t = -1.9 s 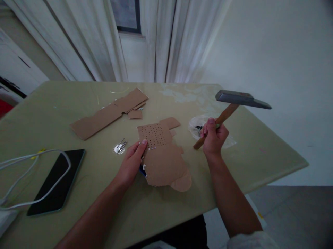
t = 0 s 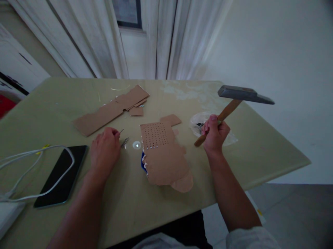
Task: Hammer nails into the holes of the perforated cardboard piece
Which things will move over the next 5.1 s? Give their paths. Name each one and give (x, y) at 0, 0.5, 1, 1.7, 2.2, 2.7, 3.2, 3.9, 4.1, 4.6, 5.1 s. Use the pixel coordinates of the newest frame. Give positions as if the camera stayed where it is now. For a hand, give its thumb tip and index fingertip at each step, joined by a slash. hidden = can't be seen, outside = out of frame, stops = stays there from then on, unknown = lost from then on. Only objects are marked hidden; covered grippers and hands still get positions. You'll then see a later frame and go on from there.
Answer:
small metal nail: (121, 131) (149, 129) (157, 138) (159, 139) (159, 140) (160, 140) (161, 141) stops
left hand: (117, 134)/(118, 134) (146, 128)/(144, 127) (155, 136)/(154, 135) (158, 139)/(157, 139) (158, 140)/(158, 139) (159, 141)/(159, 140) (160, 143)/(160, 141) (160, 143)/(162, 142) stops

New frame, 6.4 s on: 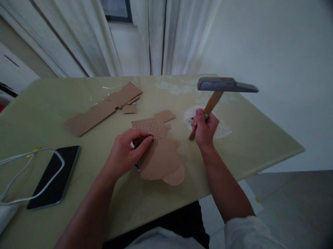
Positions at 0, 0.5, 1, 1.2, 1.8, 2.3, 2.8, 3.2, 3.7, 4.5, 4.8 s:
hammer with wooden handle: (212, 102) (212, 102) (211, 101) (202, 103) (181, 122) (180, 118) (178, 121) (178, 120) (177, 126) (179, 122) (178, 124)
right hand: (199, 108)/(198, 123) (199, 108)/(198, 123) (198, 108)/(197, 121) (195, 110)/(196, 119) (183, 128)/(197, 133) (179, 125)/(193, 132) (176, 127)/(190, 133) (178, 127)/(191, 133) (176, 130)/(190, 136) stops

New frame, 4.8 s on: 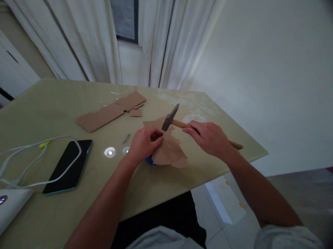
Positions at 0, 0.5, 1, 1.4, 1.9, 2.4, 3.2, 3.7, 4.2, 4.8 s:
hammer with wooden handle: (182, 124) (182, 126) (181, 128) (179, 130) (178, 129) (190, 106) (210, 111) (206, 113) (208, 112) (208, 111)
left hand: (161, 138)/(162, 137) (161, 138)/(162, 137) (166, 143)/(164, 131) (166, 142)/(163, 130) (166, 142)/(163, 130) (147, 123)/(145, 118) (151, 128)/(148, 134) (150, 124)/(150, 130) (149, 125)/(149, 131) (145, 123)/(147, 133)
right hand: (182, 128)/(191, 134) (182, 129)/(191, 134) (181, 131)/(189, 136) (180, 133)/(187, 137) (179, 133)/(185, 137) (190, 109)/(190, 120) (206, 114)/(200, 123) (203, 115)/(196, 124) (206, 115)/(198, 123) (206, 114)/(199, 122)

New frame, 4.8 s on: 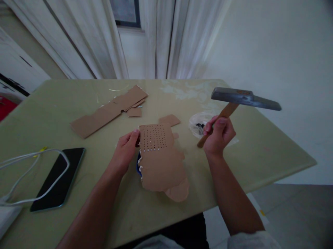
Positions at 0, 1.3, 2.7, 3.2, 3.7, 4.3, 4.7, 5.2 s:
hammer with wooden handle: (227, 111) (227, 110) (226, 109) (222, 110) (220, 111) (216, 111) (222, 111) (222, 111)
small metal nail: hidden (127, 135) (167, 144) (163, 146) stops
left hand: (140, 128)/(145, 139) (124, 138)/(123, 138) (166, 140)/(166, 142) (163, 143)/(164, 144) stops
right hand: (223, 116)/(211, 126) (223, 116)/(211, 126) (223, 116)/(210, 125) (219, 117)/(207, 125) (218, 118)/(207, 126) (214, 118)/(205, 126) (219, 117)/(209, 126) (219, 117)/(209, 126)

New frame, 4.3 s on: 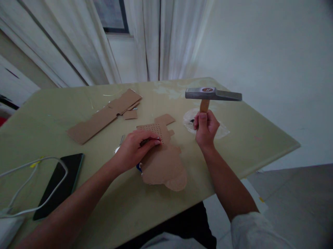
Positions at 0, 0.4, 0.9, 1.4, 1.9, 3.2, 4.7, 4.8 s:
hammer with wooden handle: (204, 106) (209, 105) (210, 105) (209, 105) (209, 105) (189, 114) (180, 130) (181, 128)
right hand: (203, 112)/(197, 121) (207, 110)/(200, 120) (207, 110)/(200, 120) (207, 110)/(199, 120) (206, 111)/(199, 120) (192, 118)/(194, 129) (183, 132)/(195, 136) (183, 132)/(195, 135)

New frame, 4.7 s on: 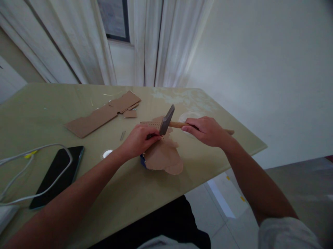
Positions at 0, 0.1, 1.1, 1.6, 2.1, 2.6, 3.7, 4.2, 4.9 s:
hammer with wooden handle: (179, 125) (180, 124) (183, 120) (180, 126) (180, 127) (181, 128) (179, 130) (190, 109) (205, 107)
left hand: (160, 137)/(160, 139) (160, 137)/(160, 139) (160, 138)/(161, 140) (161, 138)/(160, 141) (161, 139)/(160, 142) (161, 140)/(160, 142) (166, 149)/(163, 135) (166, 150)/(164, 133) (150, 128)/(147, 124)
right hand: (182, 126)/(190, 131) (182, 126)/(190, 131) (185, 123)/(193, 130) (182, 127)/(192, 133) (182, 129)/(192, 135) (183, 130)/(192, 135) (180, 133)/(188, 138) (191, 112)/(192, 124) (203, 110)/(196, 119)

